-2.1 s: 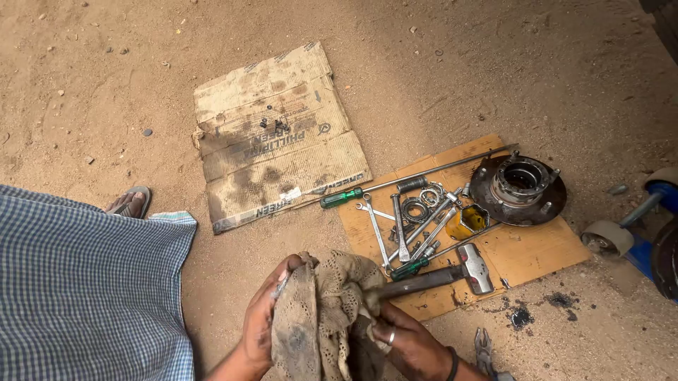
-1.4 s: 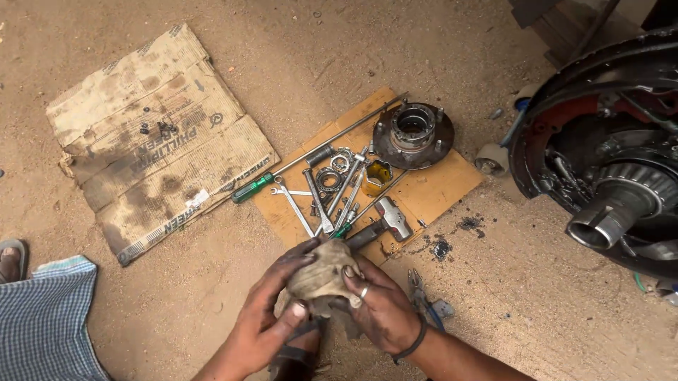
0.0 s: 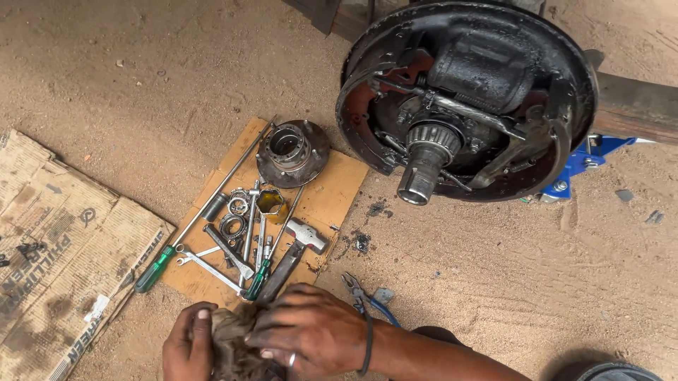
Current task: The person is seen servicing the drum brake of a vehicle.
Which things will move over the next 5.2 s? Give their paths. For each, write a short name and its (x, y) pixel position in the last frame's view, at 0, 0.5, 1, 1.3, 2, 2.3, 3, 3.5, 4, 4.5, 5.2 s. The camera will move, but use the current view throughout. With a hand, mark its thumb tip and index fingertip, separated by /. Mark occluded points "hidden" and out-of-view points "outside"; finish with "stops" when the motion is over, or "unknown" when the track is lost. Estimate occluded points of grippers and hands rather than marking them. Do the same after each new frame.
greasy beige rag: (239, 344) (281, 301) stops
spring-linked brake shoe assembly: (456, 114) (456, 114) (484, 83) (476, 107) (473, 115) (463, 115) (477, 117) (473, 125) (474, 127) (467, 131) (461, 126)
left hand: (203, 311)/(210, 308) (300, 189)/(297, 184) (448, 58)/outside (440, 82)/(431, 52) (437, 83)/(429, 44) (432, 75)/(409, 50) (432, 84)/(430, 30) (425, 85)/(415, 40) (427, 81)/(412, 44) (393, 107)/(378, 66) (393, 99)/(372, 74)
right hand: (275, 356)/(252, 343) (538, 171)/(563, 146) (560, 112)/(587, 79) (557, 134)/(570, 103) (542, 127)/(553, 108) (521, 126)/(541, 124) (553, 119)/(595, 80) (534, 118)/(574, 111) (540, 123)/(581, 112) (547, 139)/(586, 132) (544, 140)/(590, 114)

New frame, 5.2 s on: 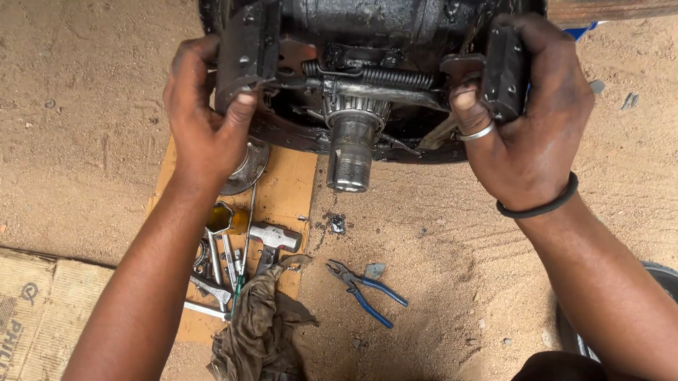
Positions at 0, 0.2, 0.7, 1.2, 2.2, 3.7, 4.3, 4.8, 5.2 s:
spring-linked brake shoe assembly: (371, 91) (345, 82) (335, 84) (331, 80) (349, 91) (314, 88) (343, 99) (321, 108) (309, 102)
left hand: (262, 94)/(230, 65) (247, 105)/(199, 55) (235, 109)/(218, 77) (235, 107)/(216, 75) (231, 128)/(191, 70) (281, 126)/(246, 104) (284, 133)/(272, 126) (272, 157)/(270, 144) (269, 181)/(261, 166)
right hand: (459, 96)/(509, 43) (451, 125)/(531, 61) (384, 175)/(386, 159) (392, 150)/(384, 148) (397, 142)/(390, 138) (379, 147)/(369, 141) (394, 144)/(385, 143) (378, 154)/(371, 157) (382, 152)/(374, 154)

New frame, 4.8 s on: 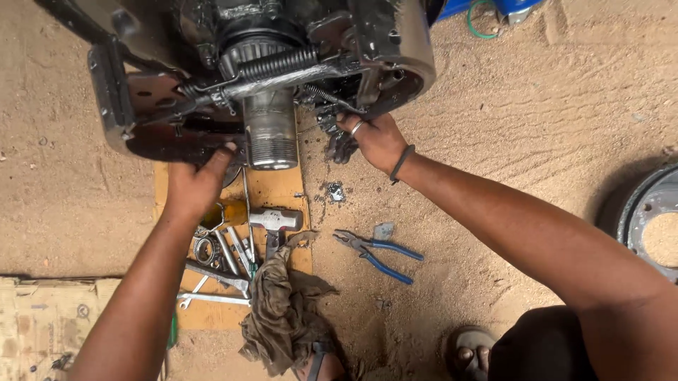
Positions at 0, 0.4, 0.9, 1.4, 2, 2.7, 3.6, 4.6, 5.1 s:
greasy beige rag: (280, 313) (280, 313) (280, 313) (265, 329) (269, 366) outside outside outside outside
spring-linked brake shoe assembly: (270, 83) (254, 80) (252, 85) (285, 107) stops
left hand: (233, 148)/(229, 135) (241, 170)/(231, 157) (229, 142)/(224, 134) (277, 298)/(258, 267) (236, 372)/(265, 369) outside outside outside outside
right hand: (346, 116)/(341, 121) (346, 114)/(341, 117) (334, 121)/(331, 123) (360, 212)/(361, 207) (259, 358)/(245, 335) outside (286, 295)/(267, 282) outside outside

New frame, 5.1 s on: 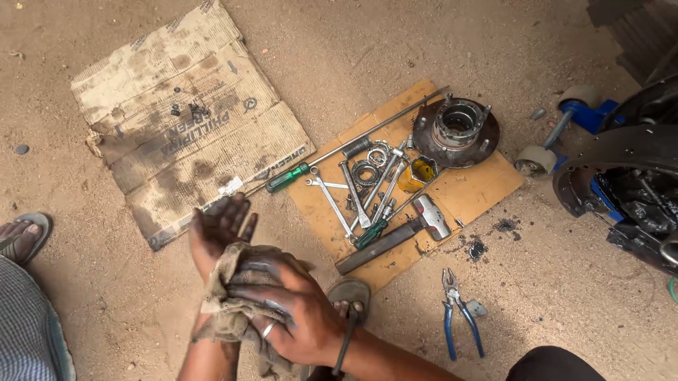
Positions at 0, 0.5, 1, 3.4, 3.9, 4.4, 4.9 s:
greasy beige rag: (239, 296) (299, 236) (264, 262) hidden hidden hidden outside
spring-linked brake shoe assembly: (625, 190) (625, 190) (625, 190) (625, 190) (625, 190) (625, 190) (596, 176)
screwdriver with dark green handle: (397, 212) (397, 212) (397, 212) outside outside outside outside
left hand: (191, 212)/(229, 198) (300, 247)/(309, 222) (231, 232)/(256, 232) unknown
right hand: (258, 312)/(238, 284) (315, 244)/(308, 203) (301, 274)/(300, 247) outside outside outside outside

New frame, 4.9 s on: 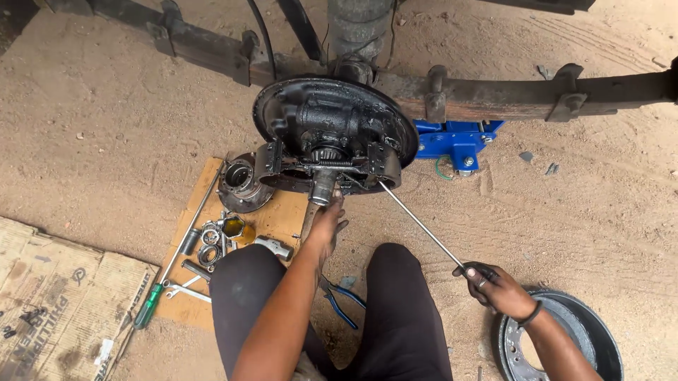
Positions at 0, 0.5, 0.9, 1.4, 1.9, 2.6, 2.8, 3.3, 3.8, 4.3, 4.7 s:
spring-linked brake shoe assembly: (328, 167) (337, 173) (329, 169) (328, 169) (322, 172) (322, 169) (322, 168) (328, 164) (319, 162) (315, 156) (324, 150)
screwdriver with dark green handle: (436, 239) (393, 216) (406, 256) (419, 251) (432, 227) (424, 228) (425, 224) (419, 220) (414, 235) (404, 244) (405, 226)
left hand: (338, 198)/(337, 201) (341, 197)/(340, 187) (360, 198)/(340, 187) (367, 203)/(332, 190) (367, 204)/(330, 188) (372, 193)/(332, 183) (374, 193)/(331, 181) (370, 195)/(333, 182) (360, 194)/(334, 183) (354, 189)/(342, 180) (330, 191)/(325, 187)
right hand: (469, 272)/(456, 276) (432, 246)/(436, 243) (422, 304)/(425, 288) (439, 290)/(437, 272) (466, 261)/(458, 241) (448, 259)/(440, 238) (452, 254)/(442, 233) (437, 247)/(429, 227) (422, 257)/(432, 264) (408, 257)/(404, 255) (413, 241)/(409, 242)

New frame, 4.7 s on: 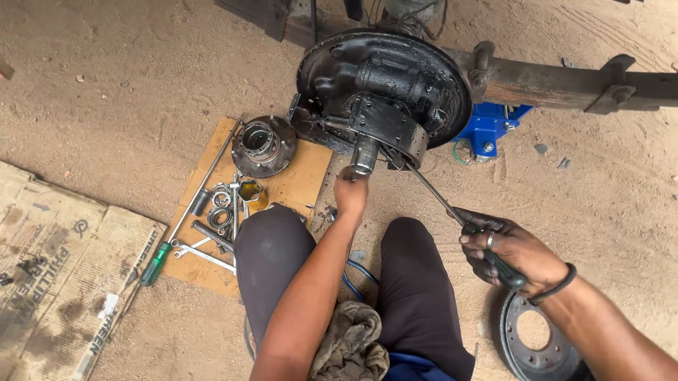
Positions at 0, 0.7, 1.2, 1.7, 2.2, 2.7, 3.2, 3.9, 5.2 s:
spring-linked brake shoe assembly: (366, 127) (373, 122) (380, 127) (381, 135) (385, 126) (384, 133) (385, 126) (385, 126) (382, 116)
screwdriver with dark green handle: (461, 220) (452, 217) (460, 237) (458, 242) (460, 229) (448, 227) (447, 238) (380, 238) (429, 232)
left hand: (364, 171)/(357, 165) (400, 143)/(348, 66) (399, 149)/(333, 71) (398, 154)/(332, 80) (400, 154)/(336, 81) (392, 152)/(343, 81) (398, 152)/(343, 80) (394, 147)/(334, 83) (395, 138)/(330, 83)
right hand: (470, 237)/(462, 236) (472, 263)/(460, 224) (476, 278)/(476, 268) (470, 268)/(470, 265) (463, 261)/(468, 259) (457, 259)/(467, 264) (453, 282)/(463, 290) (352, 275)/(360, 273) (425, 277)/(424, 270)

